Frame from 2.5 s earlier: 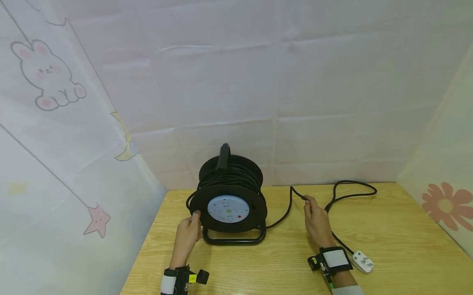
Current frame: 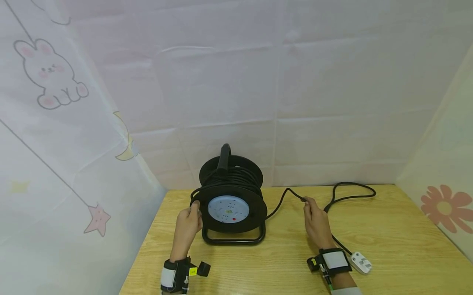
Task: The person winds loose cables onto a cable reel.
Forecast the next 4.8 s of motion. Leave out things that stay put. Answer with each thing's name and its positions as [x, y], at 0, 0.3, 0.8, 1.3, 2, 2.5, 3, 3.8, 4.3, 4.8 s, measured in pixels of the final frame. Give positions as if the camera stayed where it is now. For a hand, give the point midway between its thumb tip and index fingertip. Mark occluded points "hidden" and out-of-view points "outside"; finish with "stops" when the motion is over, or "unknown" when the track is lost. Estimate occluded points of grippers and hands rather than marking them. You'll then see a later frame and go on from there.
left hand: [201, 213] [202, 211] [203, 209] [205, 206] [208, 205] [211, 203] [214, 202] [220, 201] [224, 201] [227, 200]
right hand: [310, 202] [310, 201] [309, 202] [309, 202] [306, 203] [305, 204] [303, 205] [299, 207] [297, 208] [295, 209]

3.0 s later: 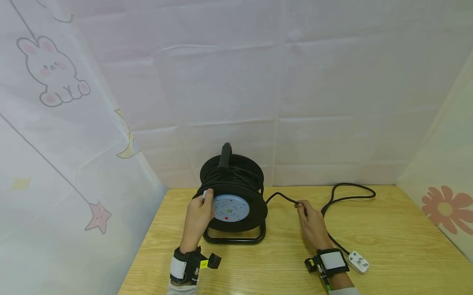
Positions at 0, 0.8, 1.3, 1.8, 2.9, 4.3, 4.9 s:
left hand: [215, 201] [221, 200] [225, 200] [227, 199] [237, 199] [248, 201] [254, 203]
right hand: [303, 205] [299, 207] [298, 208] [295, 209] [291, 214] [288, 218] [298, 213]

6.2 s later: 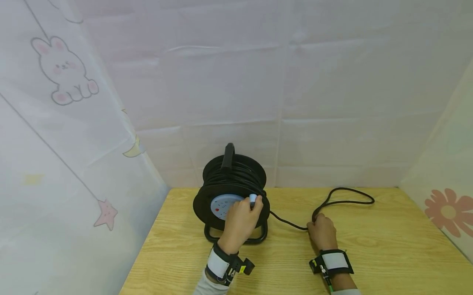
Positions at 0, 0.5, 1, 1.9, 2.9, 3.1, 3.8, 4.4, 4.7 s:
black power cable with white plug: [327, 201] [325, 202] [325, 203] [325, 204] [324, 202] [323, 201] [321, 197] [319, 193] [317, 193]
left hand: [262, 208] [264, 210] [266, 212] [269, 214] [271, 217] [271, 218] [272, 221] [272, 224] [272, 226]
right hand: [318, 224] [320, 220] [324, 219] [323, 217] [325, 211] [325, 208] [324, 204] [321, 200] [320, 199]

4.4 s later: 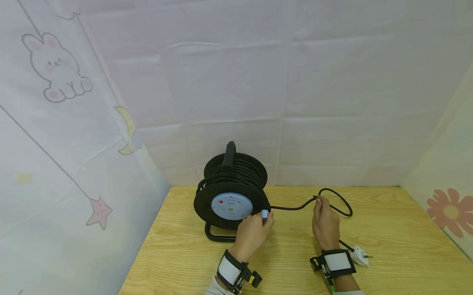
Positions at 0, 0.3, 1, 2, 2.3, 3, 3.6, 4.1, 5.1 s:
black power cable with white plug: [320, 193] [318, 192] [316, 191] [315, 194] [315, 195] [312, 196] [308, 196] [307, 196] [305, 198]
left hand: [273, 222] [273, 224] [271, 227] [266, 231] [264, 233] [260, 234] [257, 236] [254, 237] [250, 237]

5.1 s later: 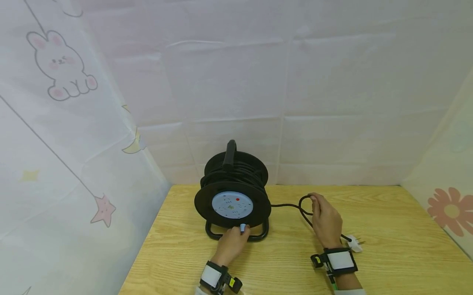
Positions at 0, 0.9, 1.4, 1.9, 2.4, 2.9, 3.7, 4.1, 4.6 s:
black power cable with white plug: [305, 197] [303, 206] [298, 217] [296, 220] [296, 223] [298, 210] [302, 198] [302, 194] [298, 205]
right hand: [317, 198] [315, 204] [302, 217] [303, 217] [302, 220] [305, 209] [307, 200] [308, 201] [309, 203]

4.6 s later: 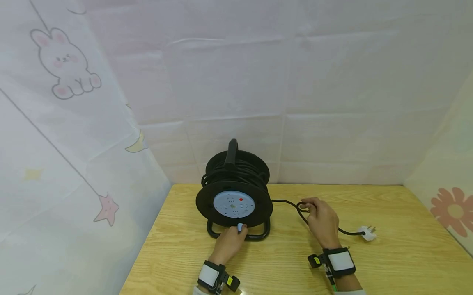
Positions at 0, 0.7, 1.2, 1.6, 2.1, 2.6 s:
black power cable with white plug: [300, 205] [297, 214] [297, 217] [294, 218] [294, 219] [300, 208]
right hand: [311, 203] [305, 212] [303, 215] [302, 217] [302, 223] [305, 212]

